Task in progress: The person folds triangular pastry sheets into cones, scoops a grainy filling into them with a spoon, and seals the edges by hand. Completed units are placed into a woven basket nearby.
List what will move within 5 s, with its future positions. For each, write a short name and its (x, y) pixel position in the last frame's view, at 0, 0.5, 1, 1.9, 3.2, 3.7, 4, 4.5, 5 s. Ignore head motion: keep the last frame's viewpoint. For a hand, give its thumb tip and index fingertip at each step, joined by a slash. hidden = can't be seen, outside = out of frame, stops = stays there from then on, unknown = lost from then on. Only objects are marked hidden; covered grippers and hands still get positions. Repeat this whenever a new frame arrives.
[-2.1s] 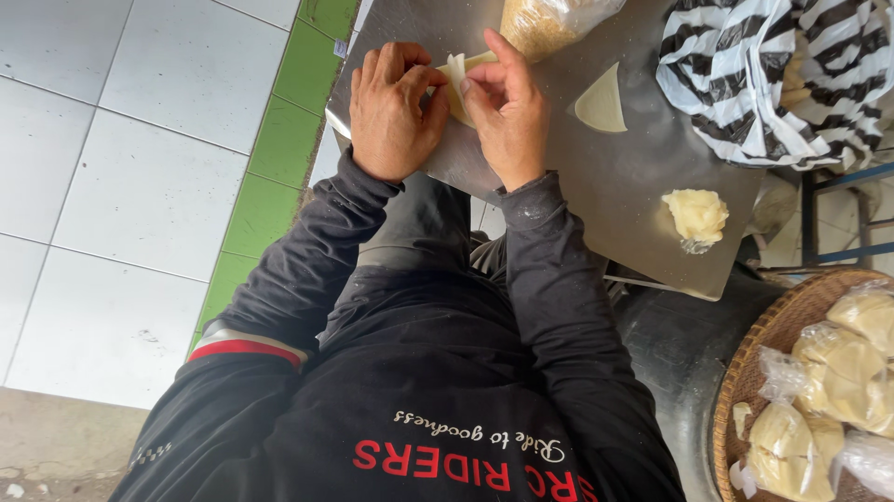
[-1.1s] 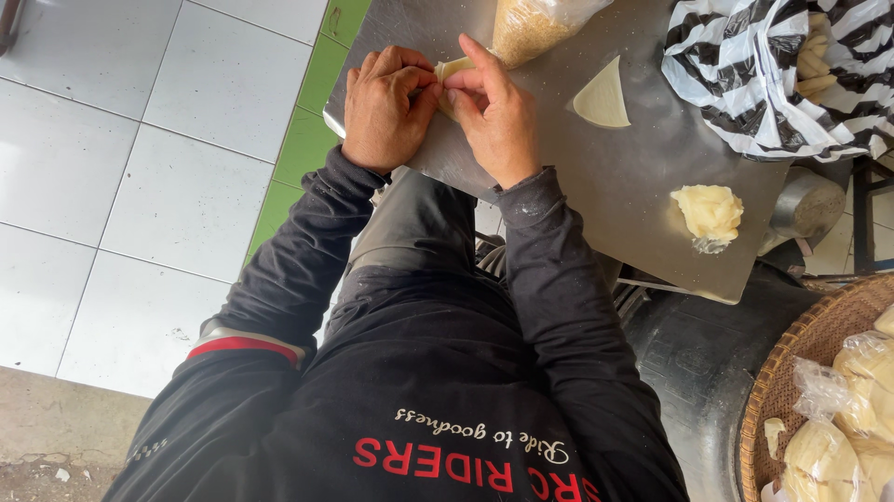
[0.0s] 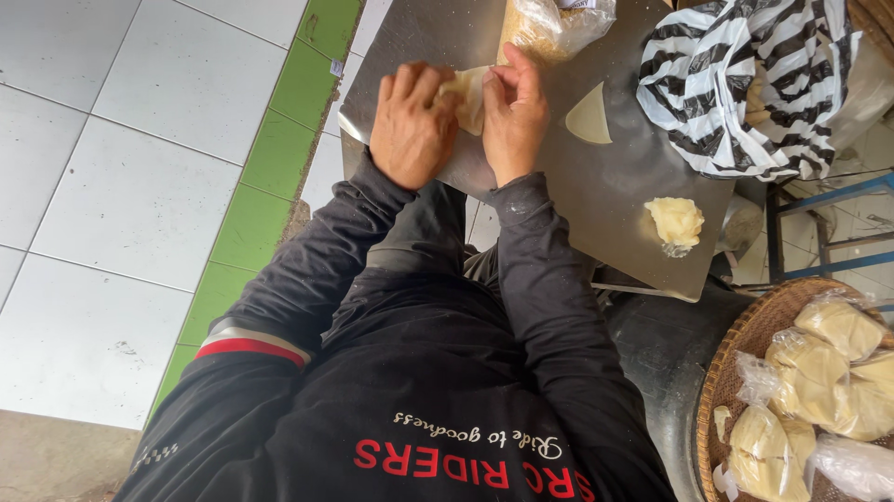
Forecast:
triangular pastry sheet: (472, 95) (480, 90) (674, 115) (583, 109) (589, 124) stops
triangular pastry sheet: hidden hidden hidden hidden (454, 79) (460, 85) (458, 92) (472, 91) (472, 90)
left hand: (447, 111)/(452, 92) (450, 111)/(460, 93) (444, 110)/(456, 90) (448, 111)/(454, 92) (436, 86)/(429, 67) (441, 96)/(439, 73) (434, 95)/(438, 75) (437, 91)/(444, 73) (451, 103)/(460, 85)
right hand: (491, 74)/(507, 46) (497, 74)/(510, 46) (698, 110)/(727, 95) (583, 134)/(607, 100) (456, 114)/(466, 69) (453, 108)/(469, 66) (463, 93)/(475, 59) (488, 85)/(495, 58) (485, 95)/(506, 53)

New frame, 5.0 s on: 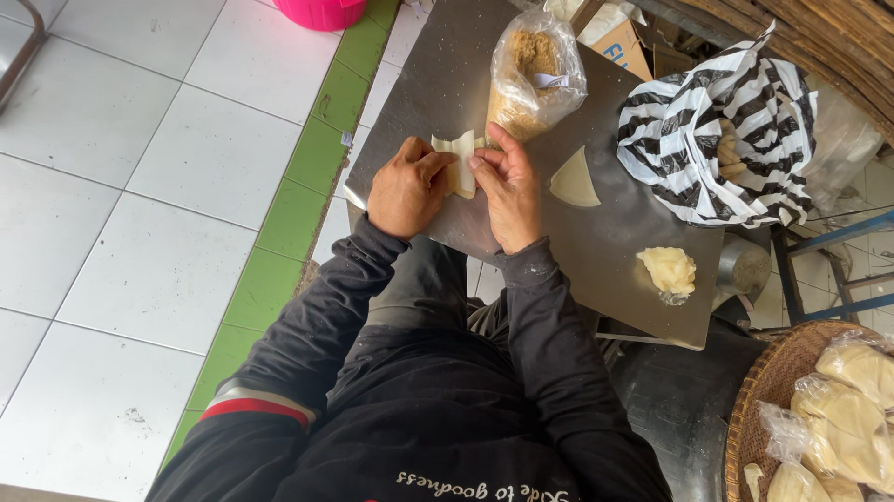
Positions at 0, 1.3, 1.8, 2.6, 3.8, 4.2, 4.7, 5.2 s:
stack of triangular pastry sheets: (458, 170) (457, 161) (455, 158) (453, 152) (452, 164) stops
triangular pastry sheet: (462, 158) (569, 175) (567, 175) (571, 179) hidden hidden hidden hidden
triangular pastry sheet: hidden hidden hidden (452, 144) (563, 178) stops
left hand: (444, 171)/(451, 156) (442, 172)/(438, 159) (438, 173)/(437, 156) (437, 178)/(429, 116) (443, 182)/(437, 148) stops
right hand: (474, 162)/(490, 125) (571, 206)/(573, 173) (569, 212)/(564, 187) (442, 156)/(456, 131) (564, 211)/(566, 187) (562, 210)/(563, 194) (566, 213)/(561, 198) (563, 214)/(556, 201)

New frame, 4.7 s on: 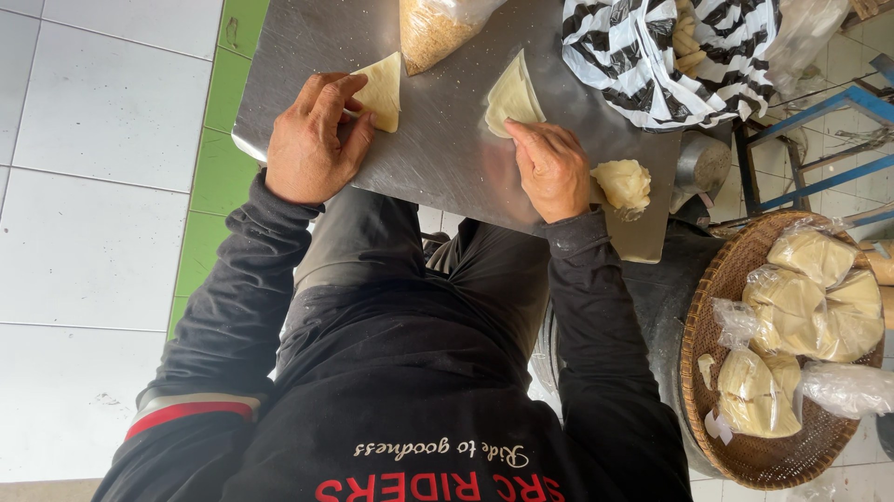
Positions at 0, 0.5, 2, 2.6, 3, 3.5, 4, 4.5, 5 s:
stack of triangular pastry sheets: (380, 92) (380, 92) (380, 92) (380, 92) (380, 92) (380, 92) (378, 72) (365, 81) (374, 92)
left hand: (371, 115)/(361, 82) (371, 113)/(361, 80) (370, 117)/(360, 85) (369, 119)/(357, 86) (370, 118)/(357, 86) (360, 118)/(354, 87) (299, 72)/(293, 32) (336, 83)/(333, 73) (348, 89)/(342, 80)
right hand: (519, 140)/(511, 123) (516, 141)/(506, 127) (525, 93)/(541, 48) (518, 84)/(529, 48) (520, 87)/(530, 44) (537, 85)/(551, 60) (356, 113)/(345, 62) (371, 96)/(373, 48) (374, 88)/(378, 53)

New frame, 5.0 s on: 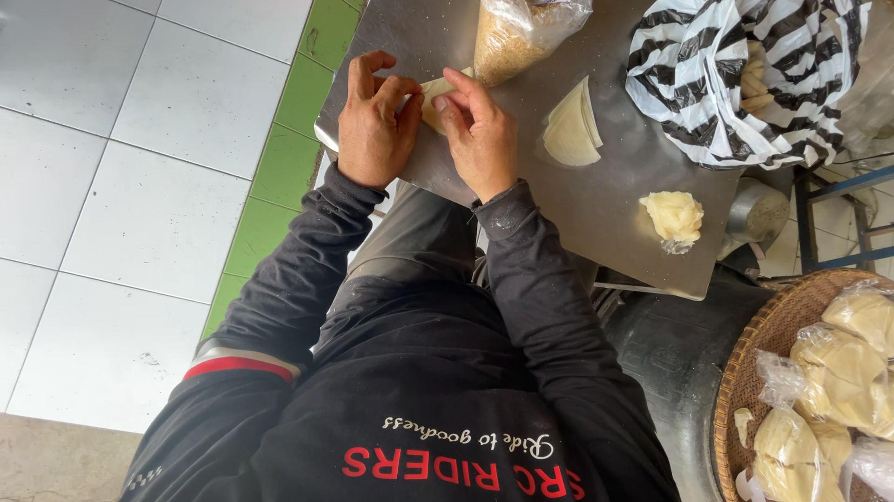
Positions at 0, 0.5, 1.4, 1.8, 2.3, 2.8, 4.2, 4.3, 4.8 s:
triangular pastry sheet: (441, 92) (446, 93) (494, 95) (687, 111) (562, 120) (568, 135) (581, 130) stops
left hand: (415, 99)/(411, 90) (431, 117)/(429, 101) (422, 111)/(429, 86) (419, 114)/(426, 90) (425, 117)/(426, 92) (428, 117)/(427, 99) (552, 149)/(556, 146) stops
right hand: (439, 100)/(447, 68) (444, 97)/(460, 61) (519, 88)/(550, 56) (680, 108)/(764, 83) (553, 160)/(595, 113) (602, 156)/(636, 121) (595, 170)/(610, 136) (596, 170)/(610, 135) (589, 171)/(607, 134)

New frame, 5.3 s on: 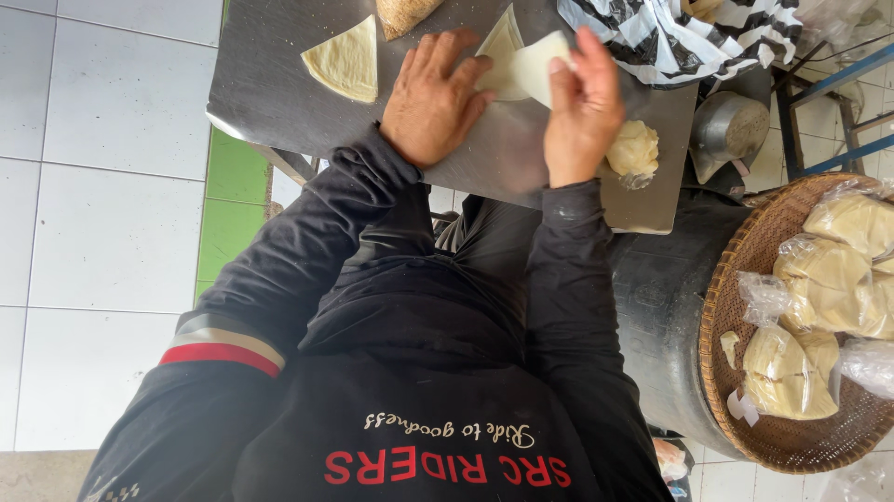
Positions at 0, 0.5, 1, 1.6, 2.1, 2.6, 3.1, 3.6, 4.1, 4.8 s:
triangular pastry sheet: (538, 67) (577, 72) (503, 47) (499, 52) (501, 51) (506, 64) (508, 64) (496, 59) stops
left hand: (489, 99)/(487, 60) (504, 120)/(501, 76) (473, 95)/(475, 77) (474, 98)/(472, 81) (475, 99)/(473, 86) (470, 98)/(464, 98) (469, 97)/(467, 87) stops
right hand: (554, 64)/(583, 31) (597, 66)/(624, 40) (503, 86)/(496, 54) (496, 94)/(494, 62) (494, 96)/(500, 56) (529, 72)/(543, 39) (544, 50)/(559, 18) (498, 90)/(505, 52) (500, 94)/(503, 66) (490, 98)/(491, 74)

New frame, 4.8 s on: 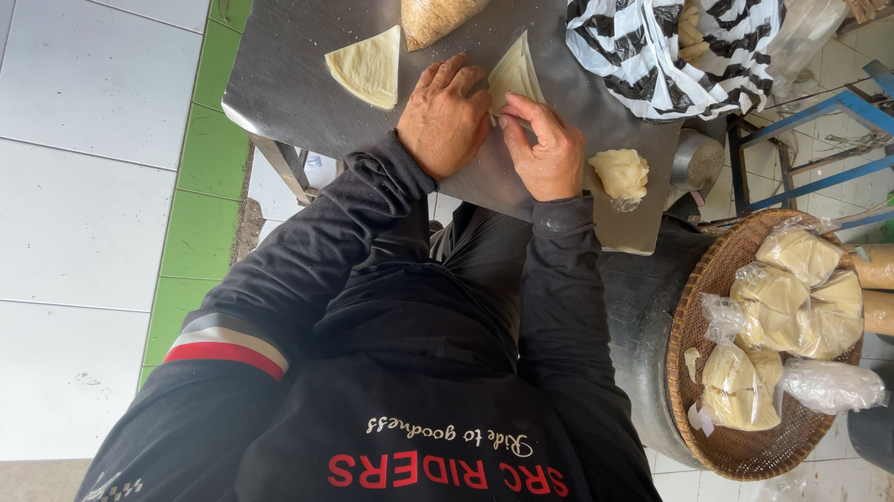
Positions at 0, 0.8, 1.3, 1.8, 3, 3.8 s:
right hand: (506, 117)/(511, 94) (512, 111)/(517, 93) (549, 103)/(554, 81) (573, 99)/(582, 80) (532, 68)/(547, 31) (549, 71)/(557, 30)

